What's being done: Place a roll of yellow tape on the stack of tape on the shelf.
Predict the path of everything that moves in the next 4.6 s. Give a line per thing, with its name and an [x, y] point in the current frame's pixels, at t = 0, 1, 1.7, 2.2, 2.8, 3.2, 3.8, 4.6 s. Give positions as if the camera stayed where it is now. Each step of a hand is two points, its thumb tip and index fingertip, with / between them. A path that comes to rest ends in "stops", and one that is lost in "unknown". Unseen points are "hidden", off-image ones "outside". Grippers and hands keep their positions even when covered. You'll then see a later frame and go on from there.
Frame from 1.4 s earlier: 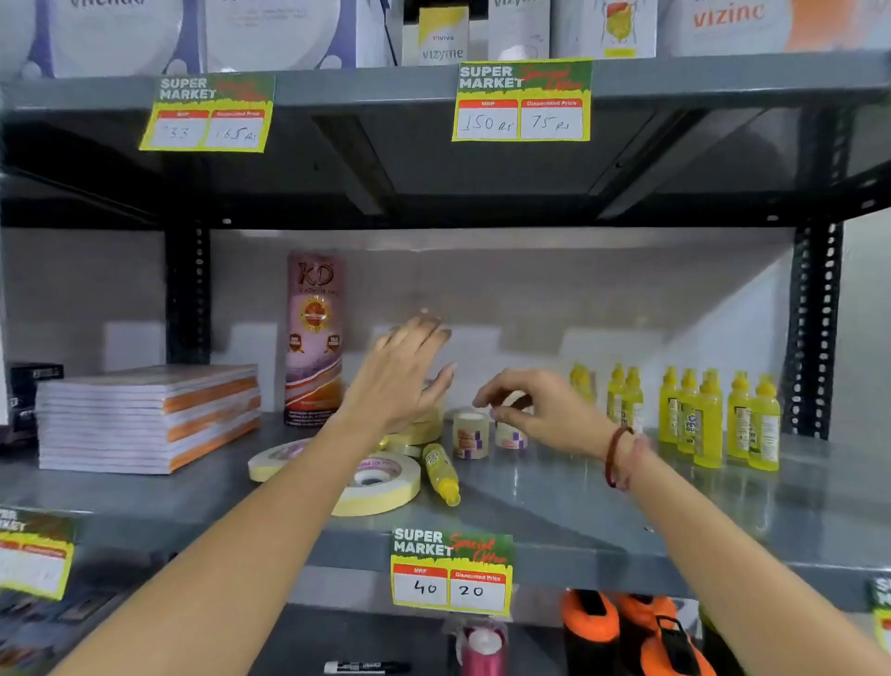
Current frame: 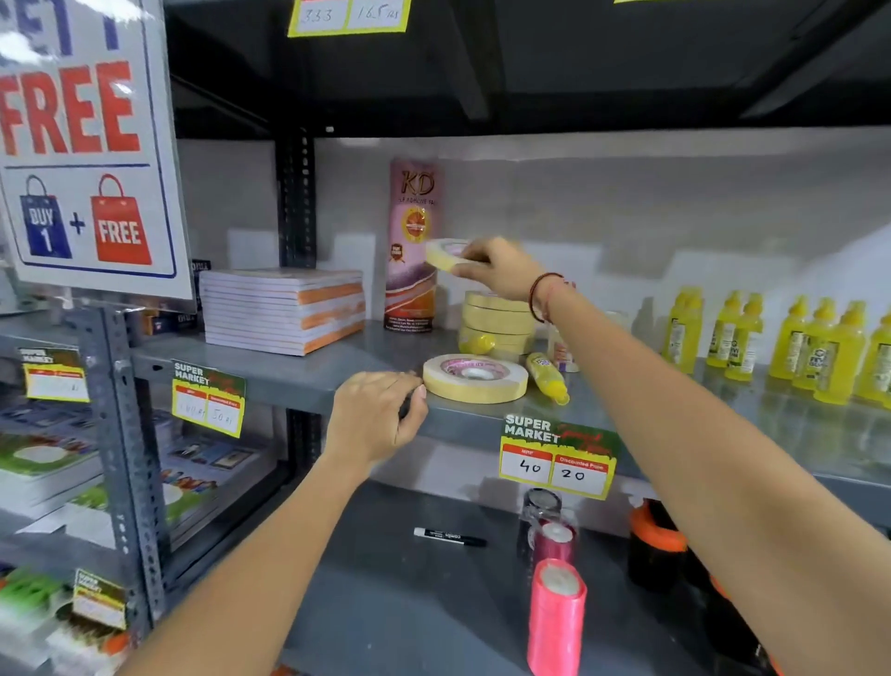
yellow masking tape roll: [454, 255] [488, 305] [501, 292] stops
yellow masking tape roll: [475, 378] [475, 378] [464, 327] [487, 253] [494, 281] [502, 277] stops
small clear tape roll: hidden hidden hidden [505, 363] [505, 363] [505, 363] [530, 350] [562, 335]
right hand: [451, 269]/[460, 270] [457, 289]/[467, 285] [448, 285]/[456, 292] [496, 267]/[489, 248] [482, 280]/[495, 266] [561, 334]/[526, 343] [491, 367]/[504, 350] [543, 324]/[576, 325]

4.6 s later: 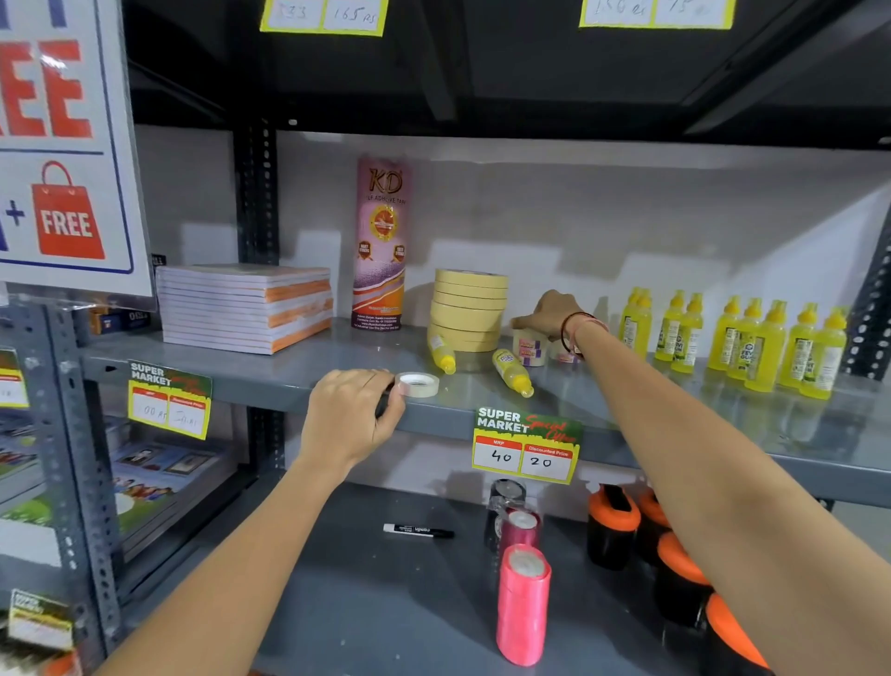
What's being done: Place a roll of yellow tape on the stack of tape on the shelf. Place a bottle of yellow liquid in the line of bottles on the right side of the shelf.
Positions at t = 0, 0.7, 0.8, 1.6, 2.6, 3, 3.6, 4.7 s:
small clear tape roll: [418, 383] [417, 389] [426, 383] [529, 322] [534, 315] stops
small bottle of yellow liquid: [512, 372] [512, 372] [512, 372] [512, 372] [520, 379] [635, 324] [705, 341] [709, 340]
small bottle of yellow liquid: [441, 353] [441, 353] [441, 353] [441, 353] [441, 353] [441, 353] [441, 353] [463, 326]
left hand: [395, 380]/[385, 387] [390, 380]/[381, 399] [388, 380]/[381, 399] [390, 380]/[387, 389] [466, 392]/[460, 399] stops
right hand: [509, 322]/[540, 322] [403, 398]/[390, 378] [409, 388]/[400, 372] [509, 323]/[535, 332] [538, 372]/[497, 362] [613, 328]/[633, 340] [689, 351]/[712, 357] [469, 322]/[476, 316]

